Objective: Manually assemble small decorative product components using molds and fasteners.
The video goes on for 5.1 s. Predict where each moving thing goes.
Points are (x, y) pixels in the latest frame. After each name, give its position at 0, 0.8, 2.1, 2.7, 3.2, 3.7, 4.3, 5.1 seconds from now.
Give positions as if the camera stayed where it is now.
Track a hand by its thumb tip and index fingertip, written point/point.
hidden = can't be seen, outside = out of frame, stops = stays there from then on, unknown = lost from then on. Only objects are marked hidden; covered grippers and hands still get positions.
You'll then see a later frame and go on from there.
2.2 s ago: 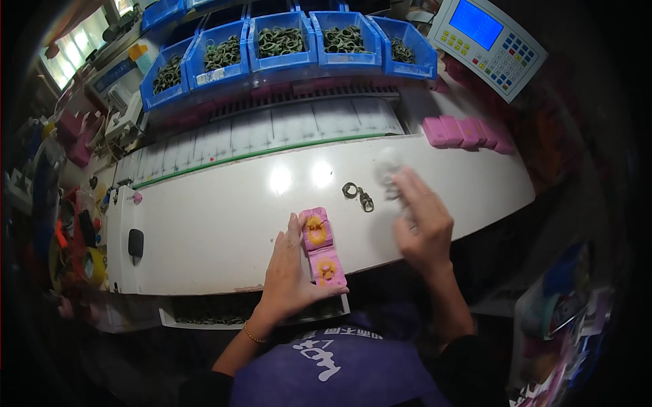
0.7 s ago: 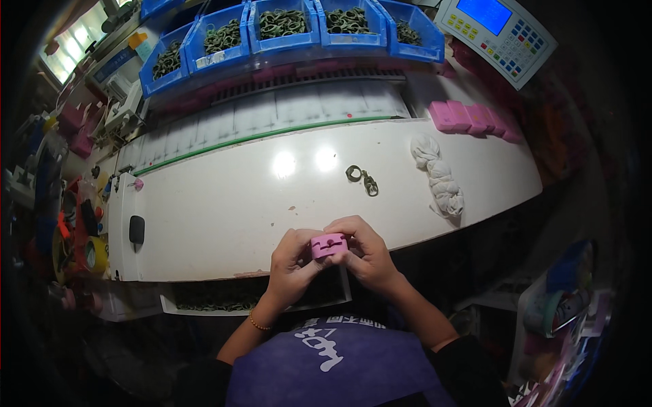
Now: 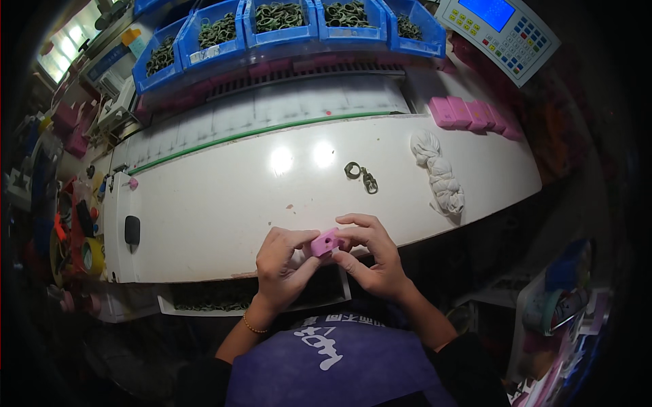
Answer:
pink rubber mold: (325, 242) (305, 232) (224, 213) (230, 190) (220, 116) (170, 127) stops
dark green molded ornament piece: (369, 182) (369, 182) (372, 180) (384, 173) (376, 175) (353, 195) (347, 225) (342, 249)
left hand: (319, 255)/(316, 235) (295, 248)/(292, 231) (226, 215)/(199, 195) (237, 187)/(211, 167) (226, 110)/(202, 100) (309, 209)/(309, 184) (333, 229)/(334, 222) (329, 261)/(324, 255)
right hand: (337, 257)/(338, 235) (350, 250)/(347, 241) (371, 191)/(379, 178) (387, 185)/(388, 175) (381, 186)/(383, 175) (365, 205)/(375, 175) (358, 231)/(360, 196) (338, 253)/(338, 241)

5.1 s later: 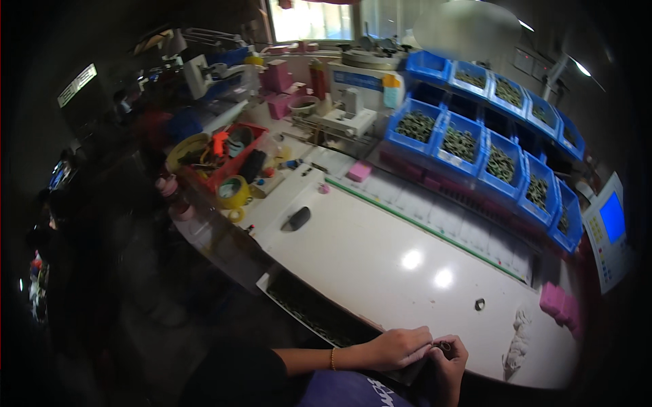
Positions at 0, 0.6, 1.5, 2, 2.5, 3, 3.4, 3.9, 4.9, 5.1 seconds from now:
dark green molded ornament piece: (443, 347) hidden hidden hidden hidden (441, 316) (441, 316) (442, 319) (430, 333) (430, 326)
dark green molded ring: (480, 304) (480, 304) (480, 304) (480, 304) (480, 304) (480, 304) (463, 328) (452, 338) (479, 324) (479, 324)
left hand: (427, 350)/(426, 345) (407, 342)/(405, 339) (378, 350)/(373, 345) (380, 345)/(370, 343) (376, 347)/(386, 342) (408, 331)/(417, 323) (409, 335)/(416, 322) (434, 328)/(443, 310) (425, 319)/(436, 326) (423, 310)/(436, 319)
right hand: (429, 350)/(436, 342) (413, 344)/(415, 339) (434, 315)/(431, 321) (440, 308)/(436, 308) (449, 318)/(448, 310) (473, 318)/(486, 304) (468, 318)/(482, 299) (447, 344)/(458, 330) (446, 337)/(451, 325) (452, 335)/(455, 325)

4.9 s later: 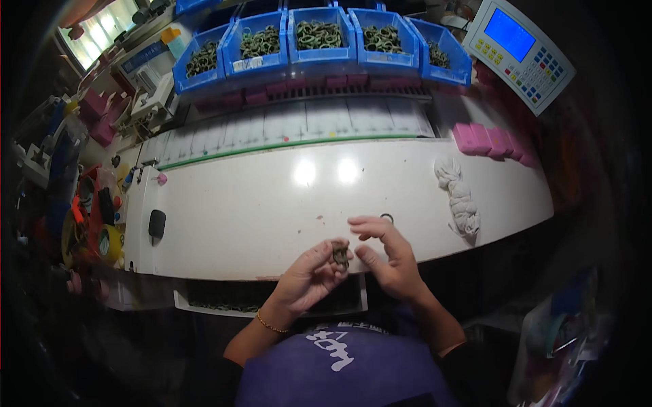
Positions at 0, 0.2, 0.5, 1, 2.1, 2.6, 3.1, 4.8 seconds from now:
dark green molded ornament piece: (339, 254) (332, 248) (332, 249) (341, 253) (341, 257) (338, 257) (330, 250) (351, 235)
dark green molded ring: (386, 218) (386, 218) (386, 218) (386, 218) (386, 218) (386, 218) (386, 218) (358, 234)
left hand: (323, 243)/(343, 241) (314, 236)/(337, 234) (314, 235)/(338, 235) (328, 248)/(340, 244) (330, 251)/(336, 247) (330, 254)/(336, 249) (323, 248)/(325, 243) (356, 246)/(348, 221)
right hand: (358, 250)/(355, 234) (364, 244)/(360, 232) (356, 251)/(356, 237) (346, 258)/(352, 256) (351, 257)/(349, 246) (352, 262)/(346, 249) (366, 248)/(361, 232) (386, 224)/(358, 235)

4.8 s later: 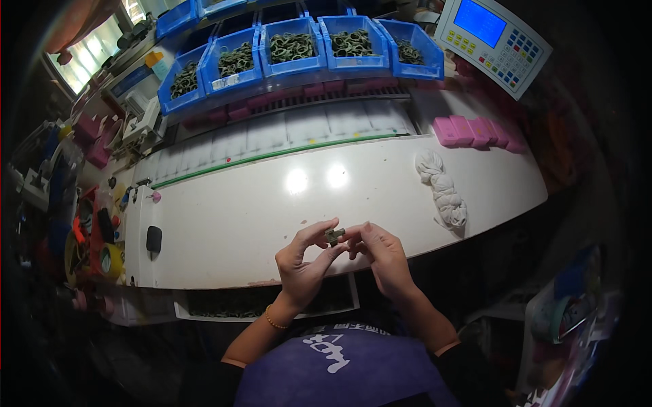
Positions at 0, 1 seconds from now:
right hand: (367, 224)/(341, 236) (344, 232)/(339, 224)

